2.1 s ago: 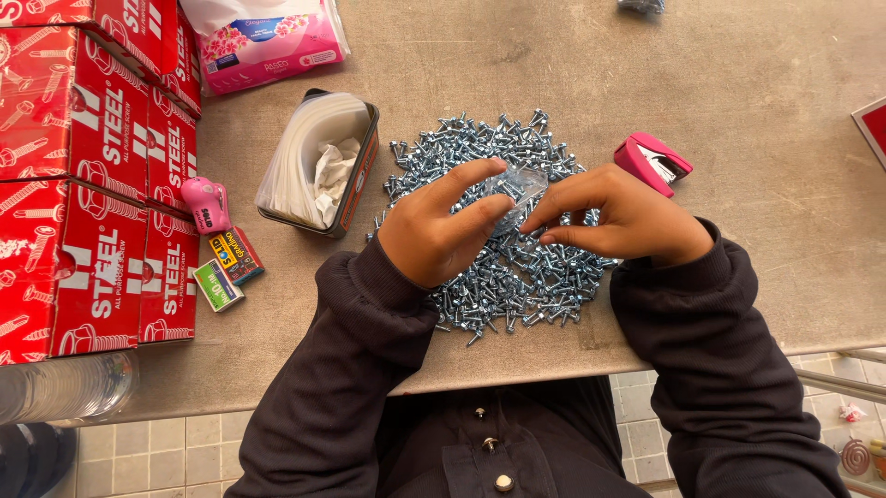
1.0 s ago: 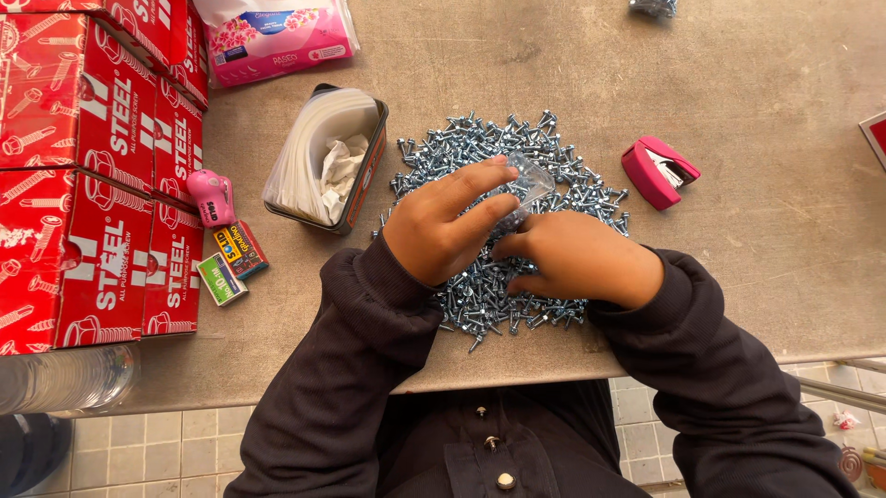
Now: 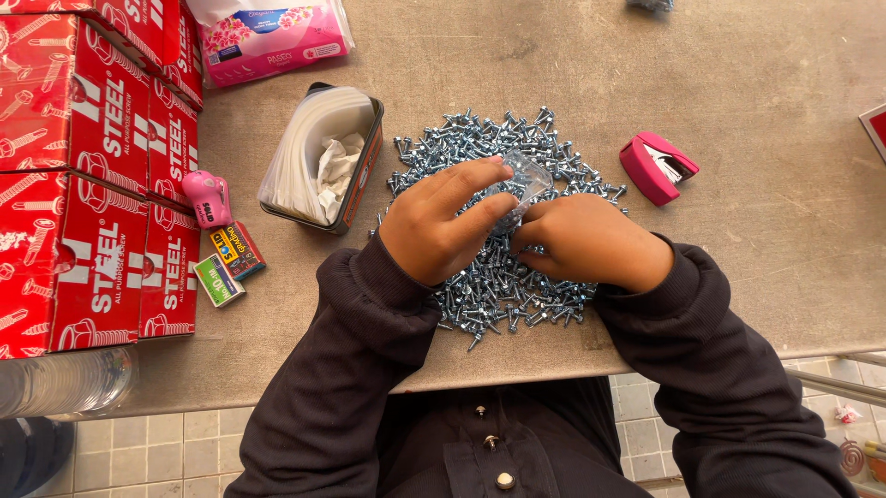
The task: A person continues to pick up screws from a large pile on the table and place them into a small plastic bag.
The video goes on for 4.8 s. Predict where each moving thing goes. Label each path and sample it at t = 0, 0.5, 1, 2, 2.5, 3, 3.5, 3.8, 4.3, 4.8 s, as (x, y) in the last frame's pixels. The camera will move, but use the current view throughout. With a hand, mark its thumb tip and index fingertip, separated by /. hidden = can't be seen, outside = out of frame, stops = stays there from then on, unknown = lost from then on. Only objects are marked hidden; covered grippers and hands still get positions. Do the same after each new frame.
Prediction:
small clear plastic bag of screws: (522, 190) (518, 189) (518, 188) (517, 190) (511, 209) (511, 203) (511, 204) (514, 212) (582, 250) (536, 271)
left hand: (499, 199)/(517, 202) (493, 206)/(511, 198) (490, 200)/(507, 196) (497, 202)/(510, 196) (512, 194)/(502, 198) (514, 205)/(493, 191) (509, 191)/(491, 181) (515, 187)/(500, 183) (535, 380)/(516, 220) (556, 341)/(521, 215)
right hand: (521, 257)/(523, 247) (547, 187)/(549, 184) (583, 223)/(561, 220) (545, 171)/(546, 155) (545, 181)/(546, 187) (540, 230)/(549, 194) (545, 194)/(549, 190) (548, 197)/(554, 197) (617, 240)/(627, 241) (569, 264)/(578, 266)

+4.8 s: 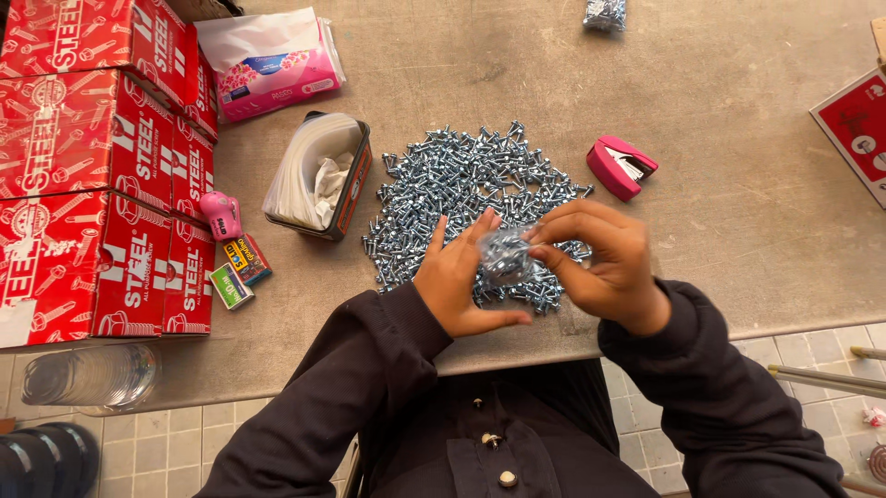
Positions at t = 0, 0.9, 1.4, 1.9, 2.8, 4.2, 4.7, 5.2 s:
small clear plastic bag of screws: (505, 259) (489, 239) (399, 251) (429, 238) (491, 283) (489, 276) (497, 275) (497, 267)
large pile of silver screws: (475, 217) (476, 203) (479, 195) stops
left hand: (532, 326)/(493, 212) (517, 258)/(492, 219) (439, 267)/(414, 240) (465, 252)/(441, 227) (508, 315)/(492, 269) (492, 306)/(480, 245) (493, 300)/(474, 232) (489, 308)/(481, 236)
right hand: (526, 246)/(534, 247) (486, 275)/(486, 202) (449, 332)/(429, 295) (464, 262)/(458, 256) (493, 304)/(487, 252) (483, 296)/(483, 258) (492, 291)/(488, 248) (488, 293)/(490, 258)

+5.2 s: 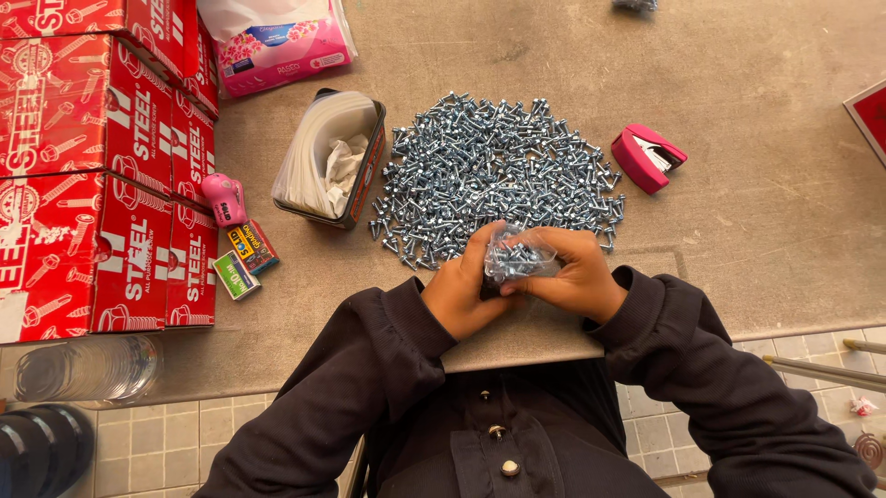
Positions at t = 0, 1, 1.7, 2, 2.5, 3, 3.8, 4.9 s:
left hand: (507, 301)/(502, 227) (518, 290)/(513, 255) (504, 263)/(511, 259) (506, 263)/(511, 257) (507, 257)/(509, 254) (497, 234)/(500, 229) (510, 255)/(505, 248) (509, 260)/(508, 261)
right hand: (507, 287)/(511, 250) (513, 296)/(517, 249) (534, 267)/(546, 262) (523, 268)/(525, 251) (525, 261)/(529, 253) (518, 241)/(517, 231) (540, 259)/(548, 253) (545, 266)/(550, 268)

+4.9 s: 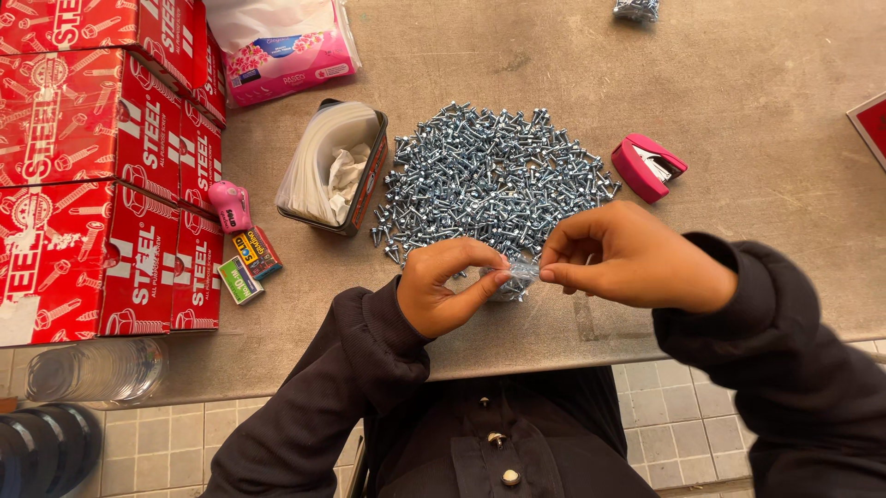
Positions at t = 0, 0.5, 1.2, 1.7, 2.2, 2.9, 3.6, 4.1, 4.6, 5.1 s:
small clear plastic bag of screws: (514, 279) (514, 281) (501, 273) (503, 279) (503, 287) (502, 288) (498, 291) (499, 299) (499, 299) (499, 314)
left hand: (505, 268)/(504, 270) (498, 274)/(501, 271) (508, 292)/(498, 242) (492, 253)/(492, 249) (487, 258)/(491, 269) (486, 260)/(499, 261) (475, 267)/(493, 270) (481, 274)/(488, 277) (475, 298)/(484, 287) (492, 285)/(493, 283)
right hand: (541, 275)/(546, 277) (565, 292)/(549, 234) (529, 271)/(535, 264) (532, 258)/(539, 257) (534, 260)/(541, 275) (533, 266)/(535, 266) (529, 274)/(528, 276) (529, 277)/(522, 280) (541, 296)/(530, 297) (525, 293)/(521, 289)

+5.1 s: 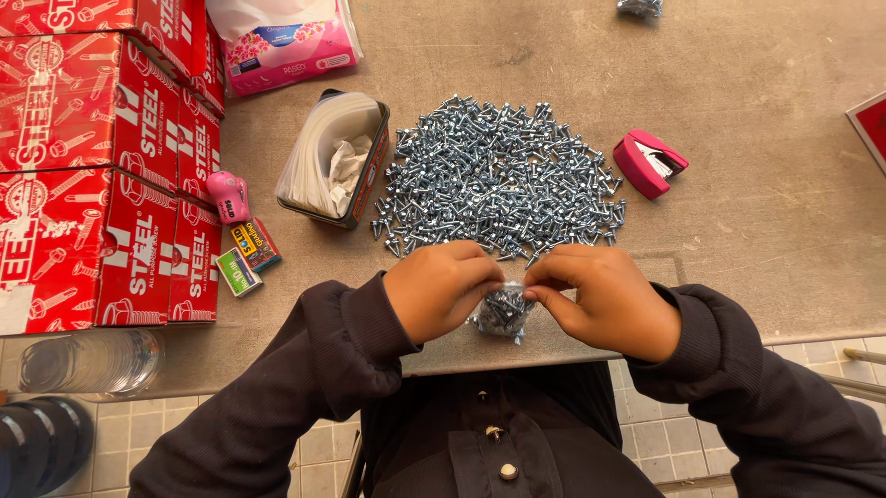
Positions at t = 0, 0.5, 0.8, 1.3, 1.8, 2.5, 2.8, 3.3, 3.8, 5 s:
small clear plastic bag of screws: (504, 310) (510, 296) (522, 297) (547, 295) (580, 278) (584, 248) (559, 251) (557, 264) (560, 271) (529, 270)
dark pink stapler: (649, 163) (649, 163) (649, 163) (649, 163) (630, 152) (641, 190) (594, 228) (588, 261) (594, 267) (598, 267)
left hand: (498, 280)/(499, 279) (502, 263)/(505, 261) (526, 276)/(527, 265) (548, 255)/(548, 255) (573, 245)/(570, 252) (568, 224)/(569, 227) (556, 238)/(558, 240) (543, 253)/(543, 255) (546, 257)/(545, 252) (548, 268)/(546, 243)
right hand: (531, 288)/(526, 285) (541, 265)/(541, 267) (545, 268)/(544, 270) (569, 263)/(567, 261) (613, 173)/(633, 150) (663, 206)/(663, 188) (590, 263)/(616, 241) (562, 311)/(602, 265) (575, 297)/(619, 229) (561, 305)/(618, 235)

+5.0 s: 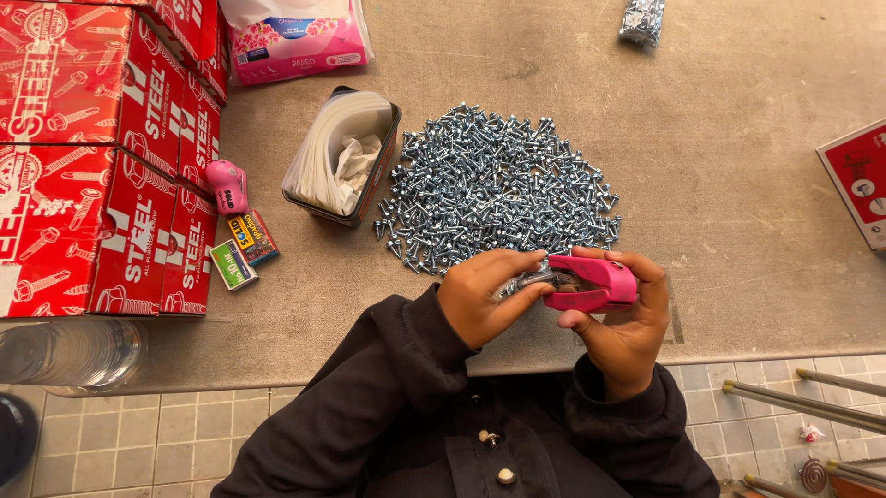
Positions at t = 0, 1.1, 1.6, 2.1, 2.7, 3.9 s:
left hand: (546, 281)/(546, 257) (540, 274)/(541, 275) (541, 279)/(540, 278) (566, 308)/(559, 251) (566, 302)/(544, 269) (550, 273)/(557, 245)
right hand: (556, 318)/(612, 253) (559, 314)/(606, 247) (568, 310)/(602, 244) (564, 323)/(590, 252) (559, 255)/(561, 260) (551, 278)/(591, 190)

